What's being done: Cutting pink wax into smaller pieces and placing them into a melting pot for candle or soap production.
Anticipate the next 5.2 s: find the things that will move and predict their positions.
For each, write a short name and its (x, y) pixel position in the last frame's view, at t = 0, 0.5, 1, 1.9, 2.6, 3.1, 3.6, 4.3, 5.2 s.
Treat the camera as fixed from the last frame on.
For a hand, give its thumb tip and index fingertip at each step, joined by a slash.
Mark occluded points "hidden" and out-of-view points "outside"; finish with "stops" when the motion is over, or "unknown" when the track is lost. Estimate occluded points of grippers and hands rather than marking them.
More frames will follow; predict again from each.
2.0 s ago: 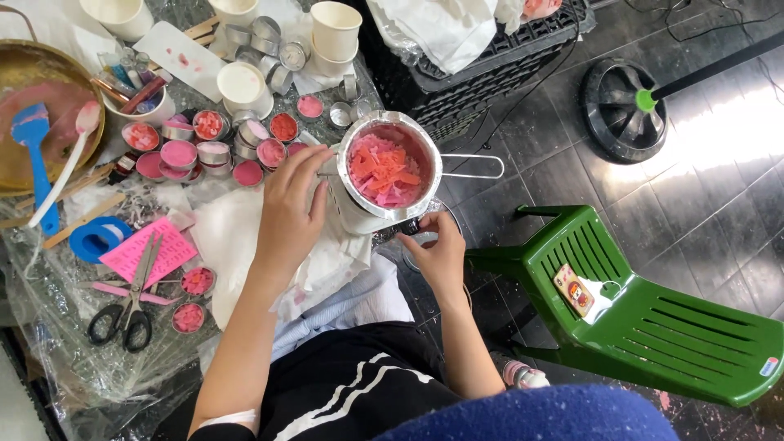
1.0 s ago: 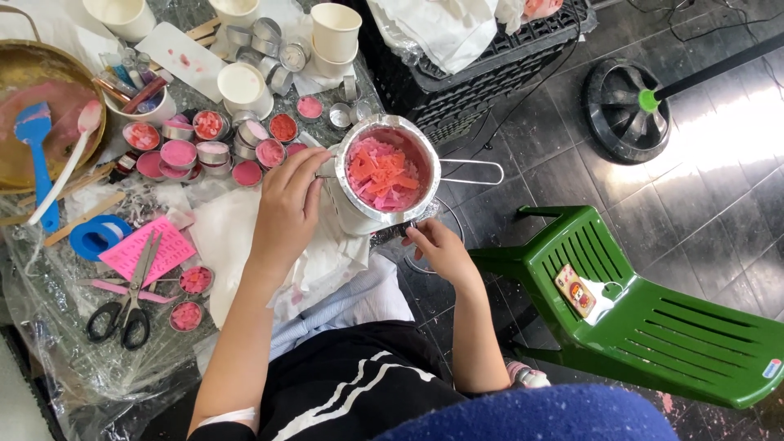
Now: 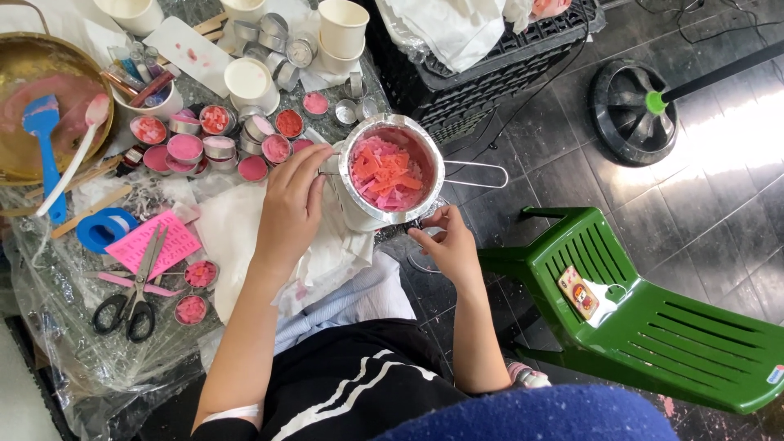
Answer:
blue silicone spatula: (49, 156) (49, 156) (49, 156) (60, 186) outside outside (15, 298) (333, 203) (351, 196)
white plastic spoon with pink wax: (76, 160) (76, 160) (76, 160) (88, 185) (179, 204) (204, 297) (112, 301) (120, 272) (120, 272)
left hand: (322, 178)/(328, 151) (322, 185)/(318, 151) (201, 209)/(182, 181) (103, 226)/(65, 208) outside outside outside/(8, 373) (245, 250)/(270, 226) (309, 219)/(323, 201)
right hand: (412, 231)/(434, 222) (409, 234)/(436, 224) (444, 238)/(468, 226) (128, 216)/(69, 188) (204, 206)/(195, 194) (228, 310)/(201, 317) (151, 329)/(123, 324) (387, 188)/(417, 126) (407, 174)/(417, 130)

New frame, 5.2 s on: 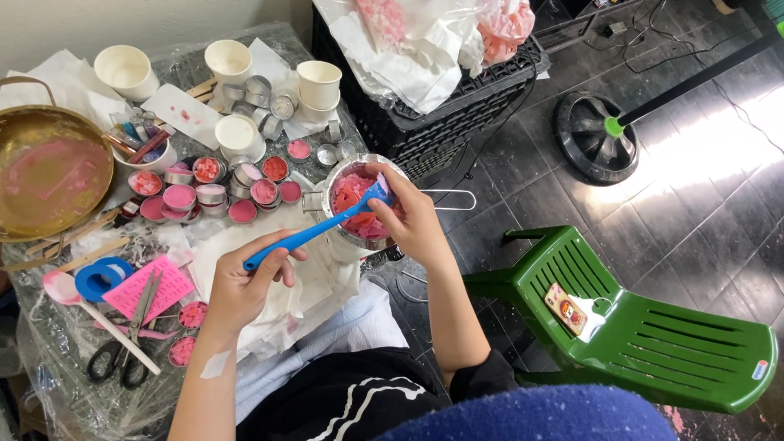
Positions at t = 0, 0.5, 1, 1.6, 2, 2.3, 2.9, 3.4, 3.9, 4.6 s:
blue silicone spatula: (321, 228) (314, 233) (309, 228) (320, 237) (326, 232) (321, 236) (320, 244) stops
left hand: (284, 253)/(297, 235) (272, 260)/(285, 243) (272, 270)/(273, 245) (284, 275)/(286, 251) (284, 277)/(288, 254) (277, 279)/(287, 258) (283, 280)/(295, 257) (278, 277)/(290, 254) (275, 284)/(293, 257) (286, 282)/(305, 257)
right hand: (370, 203)/(374, 163) (385, 186)/(378, 169) (383, 209)/(382, 173) (385, 210)/(381, 198) (399, 191)/(396, 184) (398, 197)/(391, 181) (375, 198)/(374, 191) (389, 186)/(379, 178) (376, 205)/(368, 191) (365, 220)/(359, 204)

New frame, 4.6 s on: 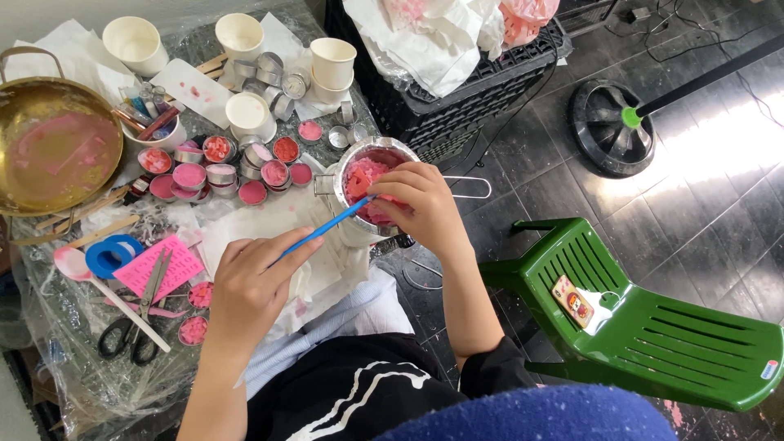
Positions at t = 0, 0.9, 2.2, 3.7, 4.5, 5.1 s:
blue silicone spatula: (328, 227) (327, 205) (324, 206) (322, 216) (323, 216) (313, 216)
left hand: (296, 265)/(315, 239) (279, 247)/(283, 225) (278, 246)/(278, 222) (275, 244)/(291, 235) (268, 245)/(290, 242) (258, 246)/(276, 237)
right hand: (377, 204)/(372, 187) (413, 176)/(407, 161) (399, 188)/(397, 175) (403, 183)/(401, 171) (386, 193)/(389, 181) (409, 182)/(400, 171)

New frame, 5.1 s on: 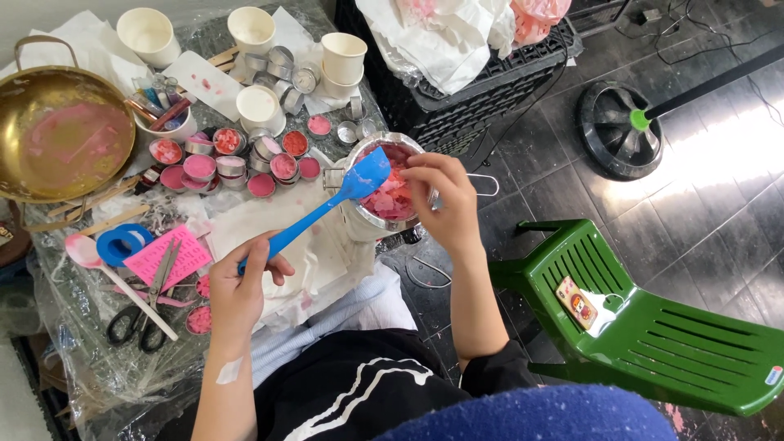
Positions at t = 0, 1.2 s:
blue silicone spatula: (318, 213) (301, 208)

